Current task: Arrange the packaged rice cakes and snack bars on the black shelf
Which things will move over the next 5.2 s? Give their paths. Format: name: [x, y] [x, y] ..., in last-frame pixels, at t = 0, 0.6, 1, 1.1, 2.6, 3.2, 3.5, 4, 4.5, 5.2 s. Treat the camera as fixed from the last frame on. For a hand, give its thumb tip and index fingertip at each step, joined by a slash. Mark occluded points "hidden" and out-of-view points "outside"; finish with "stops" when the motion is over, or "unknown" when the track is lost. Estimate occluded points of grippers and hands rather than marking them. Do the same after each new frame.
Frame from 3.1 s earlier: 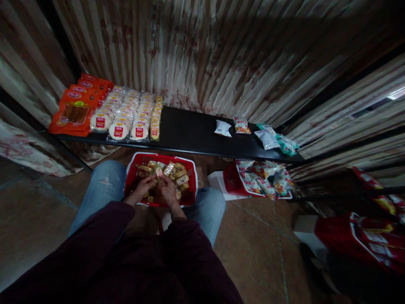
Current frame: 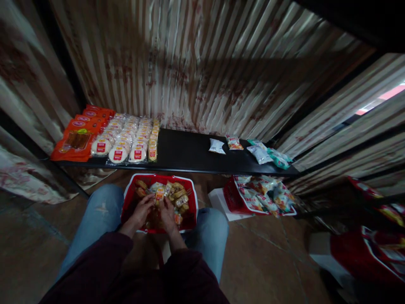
small yellow snack bar with red label: [159, 196] [168, 184] [174, 168] [176, 161] [169, 134] [167, 128] [167, 129] [167, 128] [165, 125] [164, 124]
left hand: [157, 200]/[155, 195] [165, 189]/[165, 184] [169, 175]/[172, 171] [169, 170]/[173, 164] [172, 145]/[171, 142] [170, 141]/[169, 136] stops
right hand: [161, 198]/[159, 196] [168, 190]/[170, 185] [175, 175]/[177, 170] [176, 167]/[180, 163] [173, 142]/[170, 141] [169, 137]/[169, 135] [169, 137]/[169, 135] [168, 133]/[168, 132] [166, 130]/[167, 128] [165, 128]/[167, 127]

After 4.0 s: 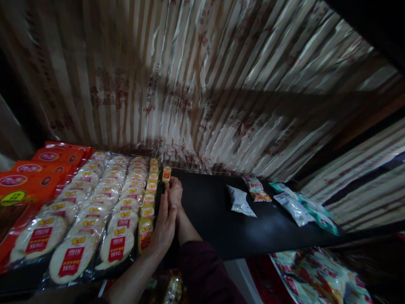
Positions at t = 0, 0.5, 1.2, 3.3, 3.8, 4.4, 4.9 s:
small yellow snack bar with red label: [166, 175] [164, 169] [162, 167] [161, 170] stops
right hand: [169, 183]/[168, 179] [165, 176]/[166, 173] [163, 174]/[166, 171] unknown

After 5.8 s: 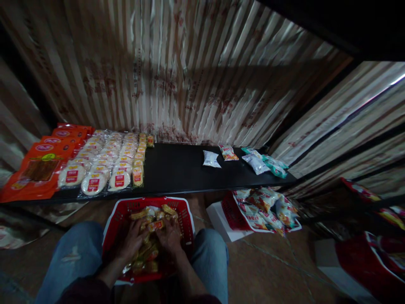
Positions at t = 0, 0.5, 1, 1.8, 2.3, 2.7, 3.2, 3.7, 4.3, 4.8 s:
small yellow snack bar with red label: hidden hidden [132, 248] [139, 248] [141, 245] [138, 240] stops
left hand: [147, 229]/[148, 221] [149, 247]/[147, 230] [134, 243]/[131, 230] [142, 246]/[142, 232] [145, 248]/[145, 240] [138, 238]/[143, 237] [139, 239]/[138, 237] [142, 243]/[141, 239] [136, 241]/[141, 239] [137, 241]/[138, 238]
right hand: [158, 228]/[163, 218] [165, 230]/[163, 221] [146, 253]/[138, 251] [150, 239]/[150, 235] [150, 240]/[151, 235] [145, 247]/[144, 235] [145, 246]/[145, 235] [148, 243]/[146, 235] [148, 242]/[144, 236] [146, 245]/[142, 241]

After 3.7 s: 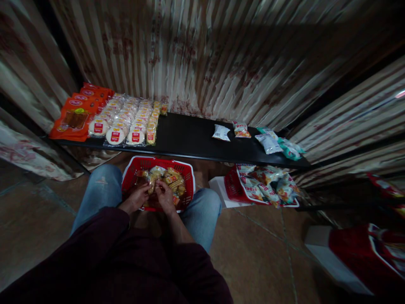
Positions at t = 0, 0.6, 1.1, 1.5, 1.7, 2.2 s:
right hand: [157, 188]/[156, 183] [157, 187]/[155, 184] [156, 188]/[153, 186] [154, 190]/[151, 191] [152, 194]/[149, 194] [151, 193]/[148, 194]

